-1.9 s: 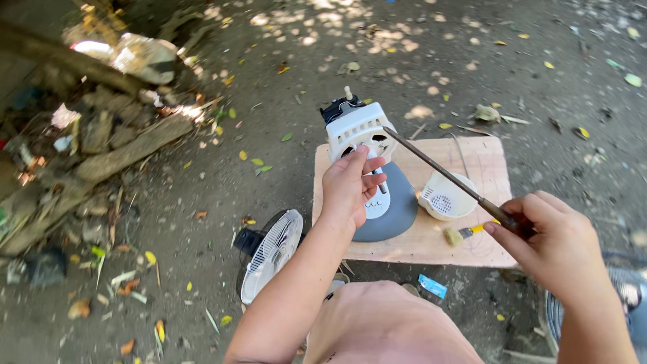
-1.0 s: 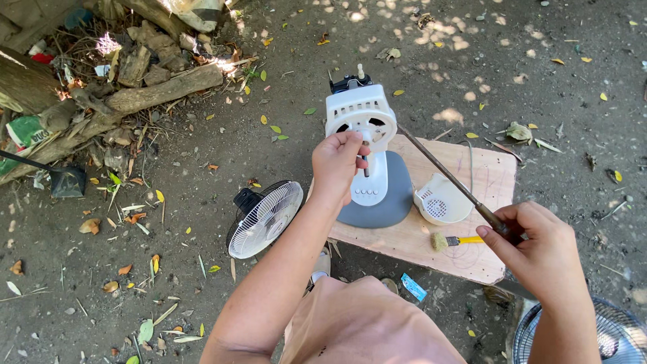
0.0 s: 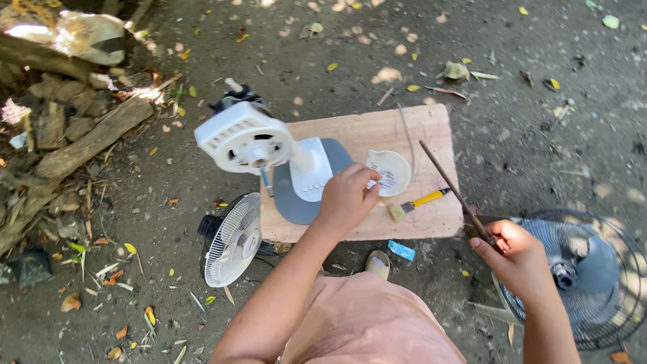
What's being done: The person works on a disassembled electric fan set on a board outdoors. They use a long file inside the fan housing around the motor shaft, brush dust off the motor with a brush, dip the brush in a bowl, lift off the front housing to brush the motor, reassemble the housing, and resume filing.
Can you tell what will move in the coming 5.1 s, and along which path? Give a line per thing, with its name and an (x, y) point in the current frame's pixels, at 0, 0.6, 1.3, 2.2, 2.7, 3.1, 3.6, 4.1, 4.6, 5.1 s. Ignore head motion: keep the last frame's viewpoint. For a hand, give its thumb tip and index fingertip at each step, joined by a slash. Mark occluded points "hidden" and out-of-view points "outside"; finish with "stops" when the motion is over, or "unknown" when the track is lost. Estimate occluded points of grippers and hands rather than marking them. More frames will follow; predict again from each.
long screwdriver with brown handle: (465, 206) (479, 263) (452, 234) (371, 254) (344, 253) (330, 262) (332, 259) (338, 259) (330, 253) (335, 249)
disassembled white fan with grey base: (273, 155) (273, 155) (273, 155) (273, 155) (273, 155) (279, 161) (286, 159) stops
left hand: (377, 190)/(376, 182) (378, 185)/(380, 186) (365, 193)/(361, 186) (309, 204)/(309, 201) (278, 181)/(276, 171) (269, 174)/(258, 142) (272, 172)/(259, 139) (270, 172)/(261, 143) stops
right hand: (475, 243)/(482, 240) (490, 302)/(499, 301) (471, 269)/(479, 264) (397, 291)/(388, 267) (348, 294)/(349, 262) (327, 301)/(335, 272) (332, 295)/(337, 270) (344, 293)/(340, 265) (330, 299)/(342, 252) (350, 317)/(352, 261)

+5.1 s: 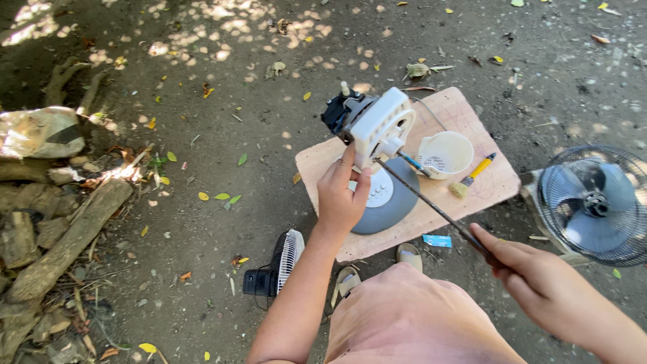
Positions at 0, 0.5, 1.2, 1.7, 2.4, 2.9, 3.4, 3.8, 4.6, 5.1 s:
long screwdriver with brown handle: (453, 222) (456, 235) (455, 244) (452, 248) (446, 252) (446, 254) (447, 246) (449, 252) (449, 244) (447, 243)
left hand: (368, 170)/(356, 142) (400, 187)/(402, 194) (402, 186)/(413, 184) (396, 190)/(412, 184) (400, 191)/(404, 191) (394, 194)/(403, 185) (411, 196)/(408, 195) (405, 198)/(411, 188) (394, 199)/(371, 166) (390, 203)/(374, 169)
right hand: (507, 277)/(477, 226) (498, 285)/(475, 236) (485, 295)/(467, 247) (496, 288)/(468, 265) (475, 309)/(468, 263) (494, 295)/(471, 272) (482, 306)/(480, 268) (490, 297)/(474, 268) (486, 297)/(479, 269) (487, 296)/(481, 279)

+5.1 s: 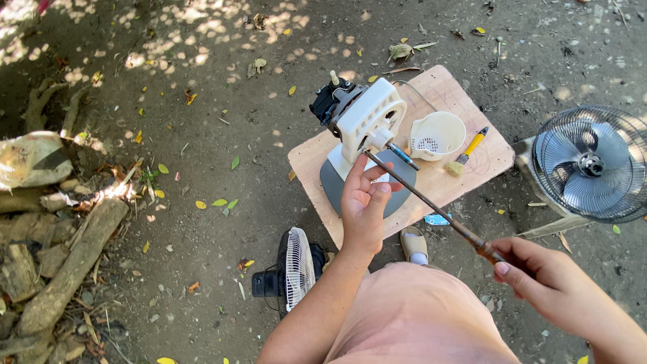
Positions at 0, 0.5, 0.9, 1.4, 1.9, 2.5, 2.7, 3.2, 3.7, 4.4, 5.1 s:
long screwdriver with brown handle: (449, 220) (447, 230) (448, 230) (444, 230) (449, 221) (445, 210) (443, 209) (442, 213) (450, 212) (455, 222) (453, 235)
left hand: (387, 188)/(366, 155) (382, 190)/(362, 153) (378, 198)/(361, 162) (385, 188)/(363, 152) (390, 188)/(365, 150) (390, 182)/(356, 149) (388, 180)/(354, 149) (386, 180)/(352, 149) (386, 181)/(359, 148) (385, 188)/(370, 154) (408, 187)/(411, 189)
right hand: (495, 268)/(487, 252) (479, 274)/(472, 256) (482, 281)/(475, 257) (479, 279)/(468, 254) (488, 271)/(475, 244) (493, 248)/(474, 236) (493, 245)/(473, 234) (488, 253)/(472, 237) (505, 256)/(491, 232) (501, 276)/(501, 245) (502, 300)/(513, 263)

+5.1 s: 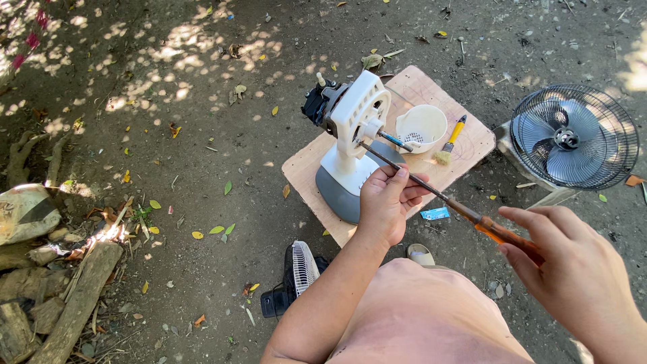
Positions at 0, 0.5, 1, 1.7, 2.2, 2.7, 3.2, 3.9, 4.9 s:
long screwdriver with brown handle: (451, 203) (458, 215) (465, 200) (494, 189) (479, 185) (495, 189) (506, 159) (505, 131) (509, 102)
left hand: (401, 168)/(405, 170) (395, 171)/(399, 164) (393, 168)/(390, 166) (385, 169)/(386, 162) (375, 164)/(375, 156) (326, 137)/(336, 133) (329, 134)/(335, 136) (354, 145)/(361, 147) (415, 145)/(410, 144)
right hand: (507, 253)/(510, 217) (539, 236)/(495, 238) (503, 256)/(493, 222) (508, 238)/(491, 194) (496, 215)/(468, 216) (515, 230)/(503, 201) (539, 216)/(534, 186) (543, 195)/(538, 170) (524, 175)/(519, 163)

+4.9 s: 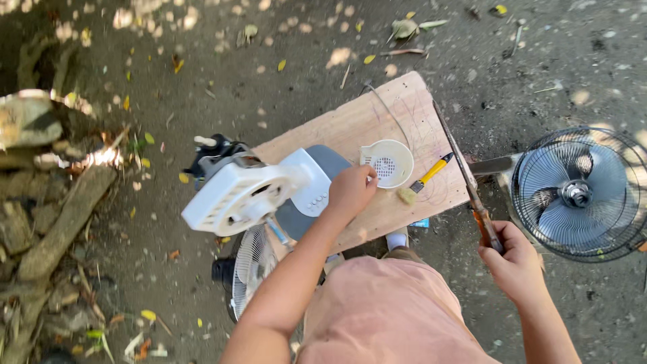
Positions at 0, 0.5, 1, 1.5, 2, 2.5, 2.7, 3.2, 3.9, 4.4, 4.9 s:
long screwdriver with brown handle: (472, 189) (460, 142) (406, 117) (383, 120) (401, 157) stops
yellow-handled paintbrush: (426, 178) (426, 178) (426, 178) (426, 178) (421, 175) (435, 196) (435, 203) (360, 317) (295, 222) (325, 208) (327, 214)
disassembled white fan with grey base: (265, 192) (265, 192) (265, 192) (265, 192) (265, 192) (265, 192) (265, 192) (265, 192) (267, 175) (268, 179) (268, 181)
left hand: (377, 181)/(373, 177) (376, 176)/(379, 177) (368, 174)/(366, 173) (368, 193)/(366, 190) (370, 196)/(367, 191) (348, 210)/(347, 205) (315, 223)/(315, 219) (252, 222)/(249, 214) (243, 187)/(227, 169) (241, 198)/(226, 179) (247, 199)/(232, 182)
right hand: (482, 250)/(483, 234) (485, 207)/(481, 194) (429, 162)/(429, 151) (411, 153)/(400, 139) (433, 172)/(424, 162) (446, 197)/(445, 188) (448, 210)/(453, 198) (391, 317)/(388, 299) (330, 211)/(319, 204) (349, 201)/(342, 193) (350, 210)/(344, 201)

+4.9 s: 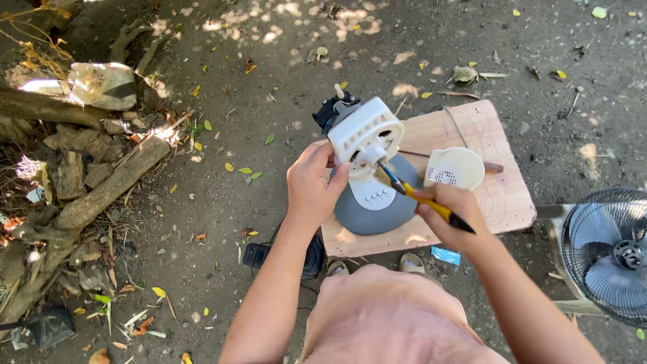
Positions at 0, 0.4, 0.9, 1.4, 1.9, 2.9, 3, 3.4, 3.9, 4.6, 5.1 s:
yellow-handled paintbrush: (418, 196) (402, 214) (416, 227) (467, 228) (480, 264) (449, 165) (450, 166) (496, 191) (478, 203) (529, 167) (475, 148)
white bowl-shaped vented motor cover: (455, 169) (455, 169) (455, 169) (455, 169) (455, 169) (444, 164) (447, 163) (495, 186) (480, 195) (473, 209) (473, 209)
disassembled white fan with grey base: (368, 157) (371, 159) (370, 160) (377, 161) (380, 170) (356, 188) (355, 189) (351, 201) (354, 198) (353, 206) (337, 218)
left hand: (348, 167)/(338, 150) (351, 170)/(341, 152) (354, 169)/(342, 152) (350, 176)/(343, 163) (372, 171)/(372, 159) (347, 196)/(345, 173) (349, 190)/(347, 169) (348, 203)/(348, 185) (349, 208)/(347, 190) (357, 214)/(344, 200) (438, 247)/(426, 217)
right hand: (427, 204)/(424, 195) (404, 229)/(401, 218) (417, 240)/(414, 227) (468, 237)/(459, 229) (476, 274)/(472, 266) (444, 176)/(439, 170) (446, 181)/(440, 175) (481, 204)/(483, 198) (468, 218)/(465, 210) (508, 180)/(511, 177) (473, 168)/(466, 161)

